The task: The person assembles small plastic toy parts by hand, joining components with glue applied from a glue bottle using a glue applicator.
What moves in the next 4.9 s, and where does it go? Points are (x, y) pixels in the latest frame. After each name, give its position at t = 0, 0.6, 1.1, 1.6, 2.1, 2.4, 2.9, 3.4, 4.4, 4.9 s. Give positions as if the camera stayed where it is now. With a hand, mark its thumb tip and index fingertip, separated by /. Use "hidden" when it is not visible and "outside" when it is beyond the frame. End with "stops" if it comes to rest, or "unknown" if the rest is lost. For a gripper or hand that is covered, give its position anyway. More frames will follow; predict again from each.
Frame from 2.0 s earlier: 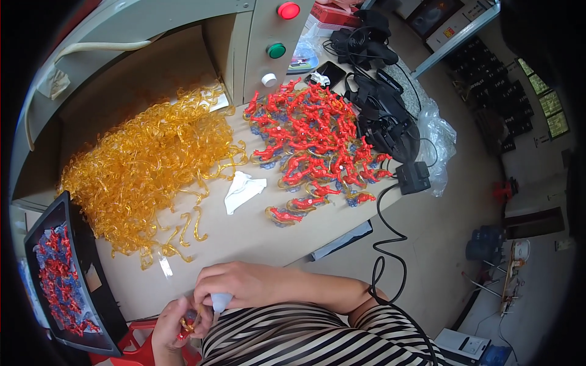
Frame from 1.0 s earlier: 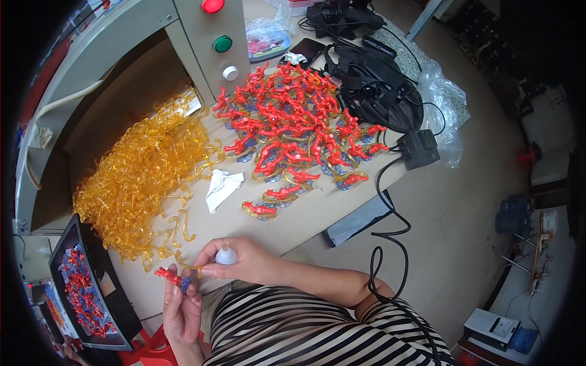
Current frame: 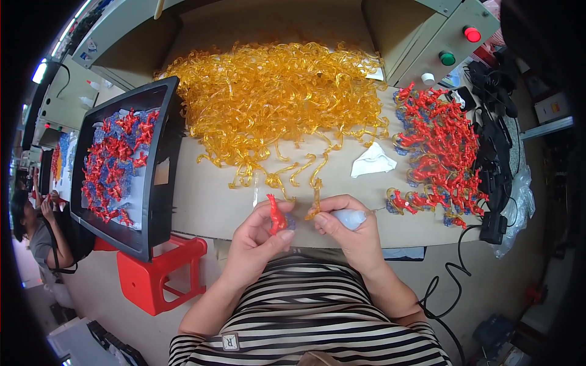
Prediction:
small white glue bottle: (349, 219) (347, 224) (342, 227) (338, 227) (338, 224) (337, 223) (332, 227) (330, 228) (352, 215) (337, 222)
red toy figure with blue base: (277, 217) (283, 211) (287, 212) (289, 207) (293, 206) (293, 206) (291, 201) (293, 199) (294, 193) (295, 194)
curved translucent yellow plastic piece: (316, 201) (300, 210) (293, 218) (290, 215) (292, 215) (291, 214) (287, 211) (283, 210) (283, 204) (284, 204)
left hand: (288, 236)/(288, 207) (290, 235)/(290, 202) (290, 233)/(293, 202) (290, 223)/(295, 204) (295, 228)/(299, 211) (296, 227)/(300, 212) (291, 221)/(300, 210) (291, 218)/(298, 204) (291, 210)/(301, 206) (292, 210)/(303, 208)
right hand: (321, 219)/(318, 208) (318, 224)/(317, 210) (318, 223)/(315, 210) (316, 221)/(313, 208) (315, 220)/(313, 210) (313, 221)/(311, 210) (313, 219)/(308, 208) (312, 219)/(306, 206) (335, 228)/(357, 201) (316, 235)/(338, 209)

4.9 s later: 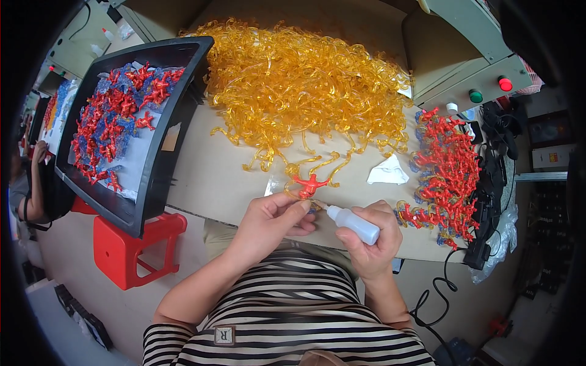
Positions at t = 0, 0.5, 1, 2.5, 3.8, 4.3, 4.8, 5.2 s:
small white glue bottle: (354, 224) (352, 224) (351, 225) (340, 218) (343, 218) (356, 215) (372, 220) (358, 227)
red toy figure with blue base: (310, 188) (311, 187) hidden (310, 191) (308, 194) (292, 191) (301, 195) (302, 200)
curved translucent yellow plastic piece: (298, 196) (298, 196) hidden (300, 198) (298, 203) (287, 198) (298, 212) (300, 214)
right hand: (330, 234)/(358, 212) (327, 234)/(356, 211) (326, 234)/(356, 211) (319, 209)/(325, 199) (317, 212)/(331, 199) (334, 216)/(347, 197) (360, 231)/(375, 209) (339, 235)/(364, 215)

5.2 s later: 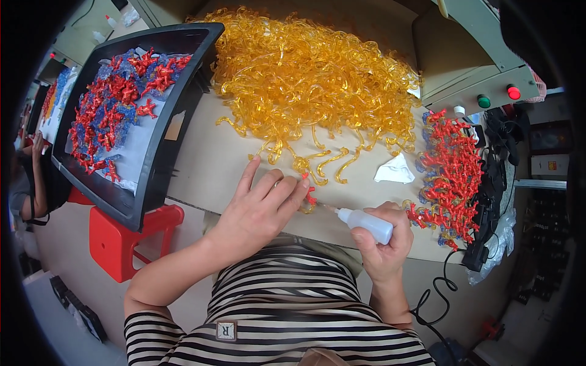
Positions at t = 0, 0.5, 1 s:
right hand: (347, 232)/(372, 213) (334, 232)/(358, 215) (332, 231)/(356, 214)

